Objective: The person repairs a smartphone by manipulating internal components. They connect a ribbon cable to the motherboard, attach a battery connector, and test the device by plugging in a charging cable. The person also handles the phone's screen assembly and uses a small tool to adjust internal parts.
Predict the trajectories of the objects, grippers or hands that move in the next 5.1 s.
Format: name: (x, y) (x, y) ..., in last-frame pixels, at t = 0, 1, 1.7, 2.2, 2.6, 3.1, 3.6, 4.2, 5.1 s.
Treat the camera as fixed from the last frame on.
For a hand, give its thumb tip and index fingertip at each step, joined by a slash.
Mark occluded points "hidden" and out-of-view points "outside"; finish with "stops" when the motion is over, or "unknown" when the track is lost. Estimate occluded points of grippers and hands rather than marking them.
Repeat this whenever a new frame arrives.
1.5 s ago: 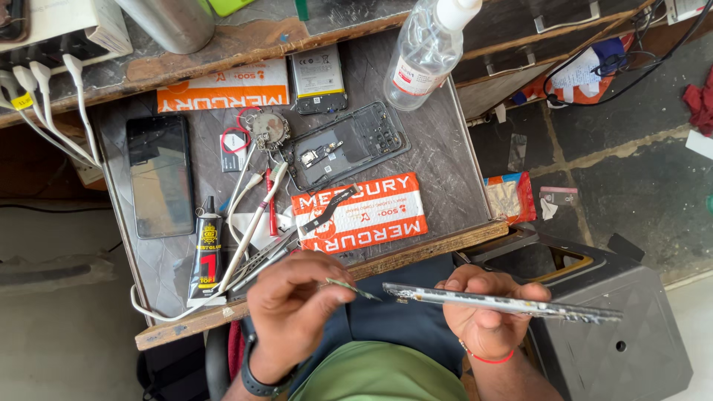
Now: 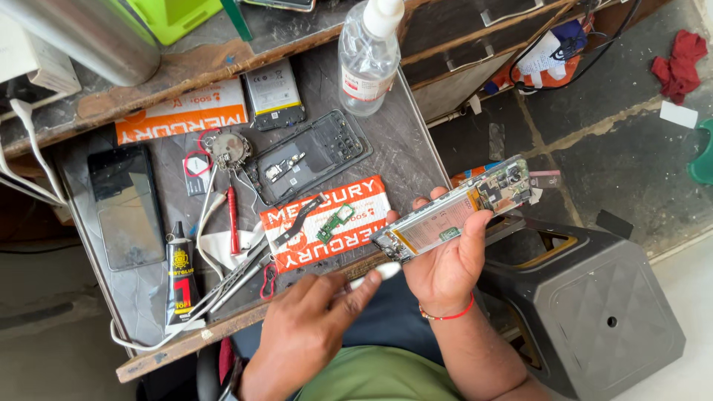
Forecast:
opened smartphone with exposed battery: (452, 212) (453, 212) (439, 211) (469, 204) (455, 202) (450, 205) (438, 216) (519, 298) (420, 236)
small green circuit board: (335, 222) (335, 222) (335, 222) (335, 222) (335, 222) (340, 233) (348, 232) (257, 259) (348, 245)
white and pink toothbrush: (348, 287) (342, 293) (354, 284) (265, 273) (198, 264) (213, 254) stops
left hand: (341, 312)/(375, 277) (355, 306)/(387, 274) (364, 301)/(389, 272) (270, 288)/(292, 249) (257, 249)/(255, 235) (316, 250)/(312, 244) (336, 261)/(331, 239) (236, 288)/(234, 269) (346, 280)/(324, 238)
right hand: (491, 218)/(447, 192) (489, 220)/(448, 192) (475, 216)/(428, 197) (505, 214)/(474, 182) (492, 209)/(459, 180) (479, 211)/(467, 180) (471, 229)/(447, 185) (520, 344)/(529, 269) (423, 257)/(437, 211)

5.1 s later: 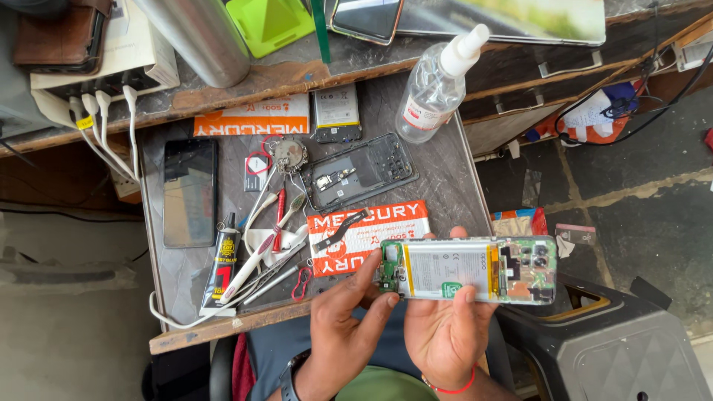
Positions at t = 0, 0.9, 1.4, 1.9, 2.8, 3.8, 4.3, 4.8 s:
opened smartphone with exposed battery: (468, 270) (443, 266) (375, 358) (377, 371) (380, 368) (385, 372) (388, 370) (382, 376)
small green circuit board: (389, 267) (377, 272) (389, 319) (390, 343) (390, 346) (392, 355) (397, 358) (396, 363)
left hand: (388, 298)/(376, 255) (372, 289)/(368, 244) (361, 309)/(368, 305) (370, 348)/(369, 324) (375, 344)/(371, 327) (372, 349)/(367, 335) (375, 358)/(371, 339) (369, 354)/(374, 345)
right hand: (469, 290)/(488, 248) (473, 310)/(459, 244) (404, 371)/(385, 341) (396, 373)/(405, 327) (397, 343)/(400, 330) (398, 362)/(398, 365) (402, 362)/(404, 366) (400, 368)/(403, 371)

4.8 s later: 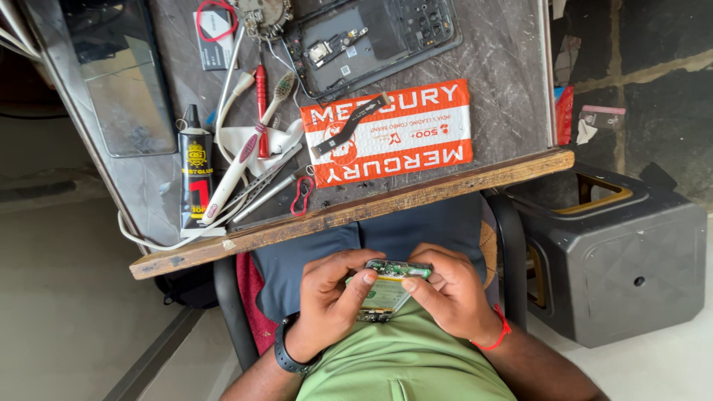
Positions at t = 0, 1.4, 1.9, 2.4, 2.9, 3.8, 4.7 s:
left hand: (372, 270)/(378, 259) (381, 277)/(377, 265) (384, 268)/(377, 254) (390, 269)/(380, 249) (396, 272)/(386, 252) (390, 271)/(383, 246) (380, 266)/(376, 270)
right hand: (406, 280)/(409, 280) (395, 292)/(403, 280) (405, 279)/(400, 269) (408, 271)/(401, 268) (411, 274)/(406, 271) (415, 272)/(405, 266) (403, 270)/(404, 267)

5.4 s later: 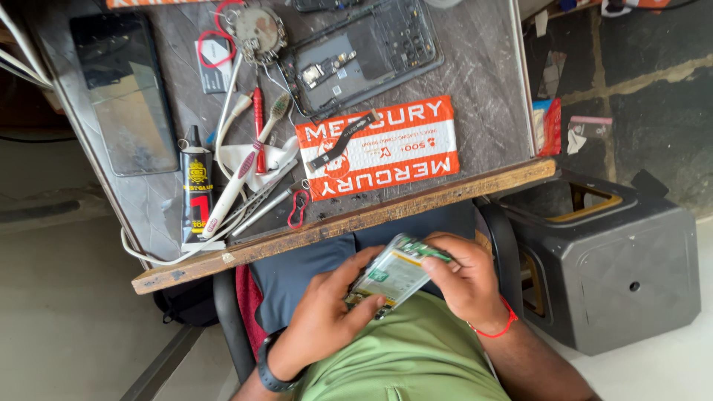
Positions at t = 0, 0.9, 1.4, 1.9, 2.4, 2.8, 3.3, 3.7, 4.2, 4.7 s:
opened smartphone with exposed battery: (397, 275) (426, 229) (442, 196) (424, 185) (418, 187) (426, 189) (424, 192) (427, 196) (421, 203) (421, 208)
small green circuit board: (423, 250) (404, 282) (406, 255) (403, 252) (401, 254) (400, 251) (387, 253) (388, 252) (392, 265) (391, 267)
black ribbon cable: (343, 141) (346, 132) (350, 135) (393, 227) (400, 233) (424, 207) (416, 216) (420, 221) (422, 224) (425, 226)
left hand: (376, 298)/(376, 255) (342, 145)/(333, 136) (339, 137)/(339, 128) (413, 233)/(411, 220) (418, 230)/(419, 216) (405, 239)/(384, 182) (405, 257)/(375, 191) (406, 254)/(376, 197) (393, 256)/(376, 203) (395, 264)/(382, 217)
right hand: (424, 259)/(418, 252) (429, 257)/(423, 214) (444, 247)/(445, 174) (429, 264)/(427, 169) (417, 257)/(417, 173) (419, 251)/(425, 174) (416, 266)/(426, 183) (417, 265)/(427, 186) (418, 266)/(422, 187) (415, 262)/(418, 187)

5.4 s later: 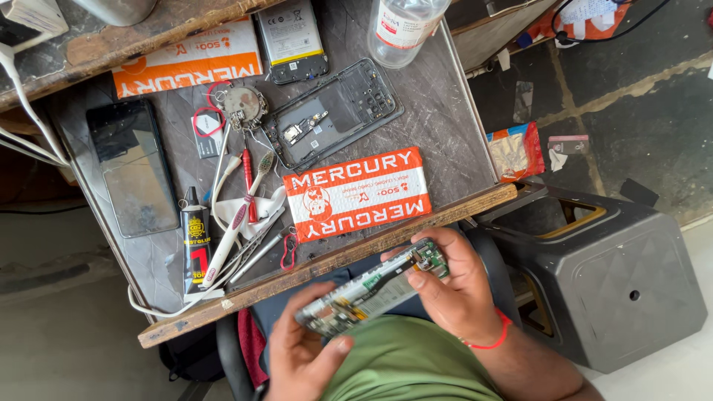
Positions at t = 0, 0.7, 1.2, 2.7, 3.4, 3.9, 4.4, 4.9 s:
opened smartphone with exposed battery: (372, 290) (387, 310) (384, 310) (356, 284) (373, 288) (377, 297) (369, 299) (368, 294)
small green circuit board: (430, 260) (395, 302) (389, 298) hidden hidden hidden hidden hidden
black ribbon cable: (377, 283) (373, 319) (372, 320) (366, 297) hidden hidden hidden (372, 309)
left hand: (346, 334)/(324, 282) (361, 310)/(356, 302) (364, 305)/(355, 293) (351, 303)/(321, 238) (366, 306)/(348, 264) (361, 304)/(345, 272) (353, 302)/(342, 269) (354, 297)/(337, 262)
right hand: (411, 272)/(412, 234) (392, 317)/(391, 277) (385, 312)/(384, 273) (360, 329)/(349, 288) (386, 286)/(380, 278) (384, 295)/(383, 288) (374, 301)/(382, 290) (385, 290)/(384, 289)

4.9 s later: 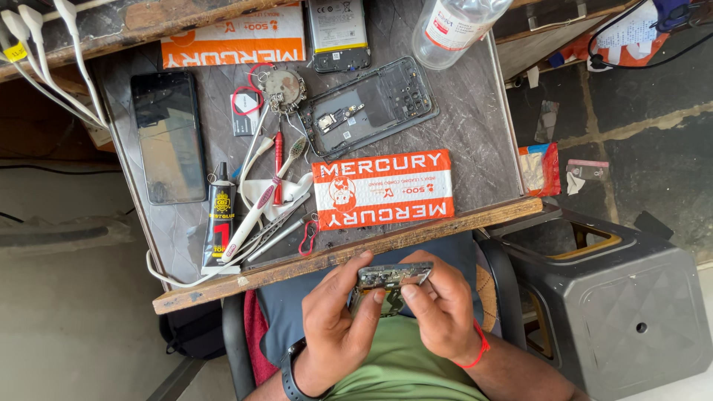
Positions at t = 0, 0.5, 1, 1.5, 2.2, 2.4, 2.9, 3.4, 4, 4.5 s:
opened smartphone with exposed battery: (391, 287) (387, 286) (390, 282) (379, 282) (350, 261) (359, 261) (401, 289) (407, 286) stops
small green circuit board: hidden hidden hidden (391, 328) (379, 309) (381, 310) (394, 343) (399, 335) stops
black ribbon cable: (393, 303) (391, 304) (399, 300) (399, 289) (373, 270) (381, 269) (414, 299) stops
left hand: (377, 289)/(364, 252) (379, 288)/(365, 253) (378, 284)/(371, 250) (356, 274)/(344, 238) (325, 259)/(306, 225) (329, 267)/(317, 224) (374, 296)/(378, 272) (377, 290)/(378, 288) stops
right hand: (407, 286)/(405, 285) (400, 291)/(398, 284) (403, 279)/(397, 269) (415, 283)/(393, 258) (402, 298)/(379, 271) (406, 298)/(382, 275) (405, 270)/(399, 230) (411, 270)/(409, 246) stops

